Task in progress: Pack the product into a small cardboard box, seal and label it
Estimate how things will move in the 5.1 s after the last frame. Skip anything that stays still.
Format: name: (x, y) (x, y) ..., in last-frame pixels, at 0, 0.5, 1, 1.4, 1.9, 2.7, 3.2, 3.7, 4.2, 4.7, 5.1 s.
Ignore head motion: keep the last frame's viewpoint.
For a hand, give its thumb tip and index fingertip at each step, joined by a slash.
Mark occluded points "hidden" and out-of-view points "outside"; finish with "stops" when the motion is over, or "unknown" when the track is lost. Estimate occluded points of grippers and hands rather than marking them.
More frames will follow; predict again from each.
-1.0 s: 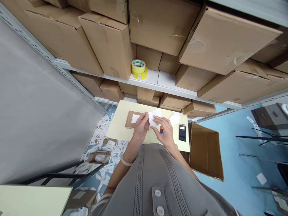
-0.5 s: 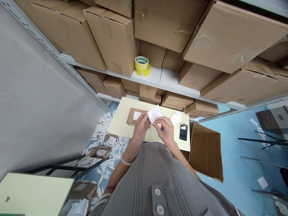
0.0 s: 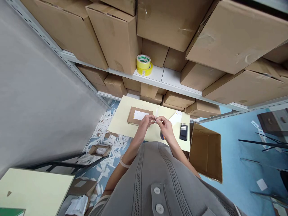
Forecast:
white adhesive shipping label: (156, 115) (150, 117) (119, 121) (76, 146) (67, 154) (124, 115) (147, 117) (145, 119) (141, 115) stops
white label backing paper: hidden (153, 116) (134, 112) (120, 96) hidden hidden hidden hidden hidden hidden hidden
left hand: (150, 116)/(155, 118) (149, 122)/(148, 118) (113, 129)/(111, 126) (73, 155)/(71, 156) (65, 158)/(66, 158) (124, 117)/(123, 113) (145, 122)/(144, 117) (139, 123)/(138, 126) (133, 116)/(133, 118) (134, 116)/(133, 118) (138, 117)/(139, 115)
right hand: (157, 119)/(155, 122) (156, 115)/(155, 118) (139, 105)/(142, 109) (119, 98)/(123, 101) (79, 123)/(82, 124) (124, 114)/(125, 116) (151, 117)/(151, 120) (151, 118)/(152, 122) (148, 116)/(148, 119) (148, 118)/(148, 120) (145, 117)/(146, 115)

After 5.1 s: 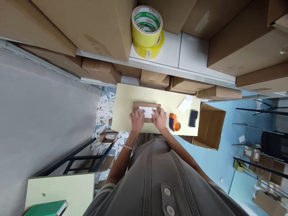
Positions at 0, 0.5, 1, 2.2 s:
small flat cardboard box: (147, 112) (147, 112) (146, 112) (231, 152)
white adhesive shipping label: (148, 112) (148, 113) (148, 112) (236, 155)
left hand: (144, 116)/(145, 113) (140, 117)/(140, 109) (139, 117)/(139, 108) (225, 155)/(227, 146)
right hand: (153, 115)/(153, 110) (156, 118)/(157, 110) (156, 119)/(158, 109) (240, 164)/(244, 156)

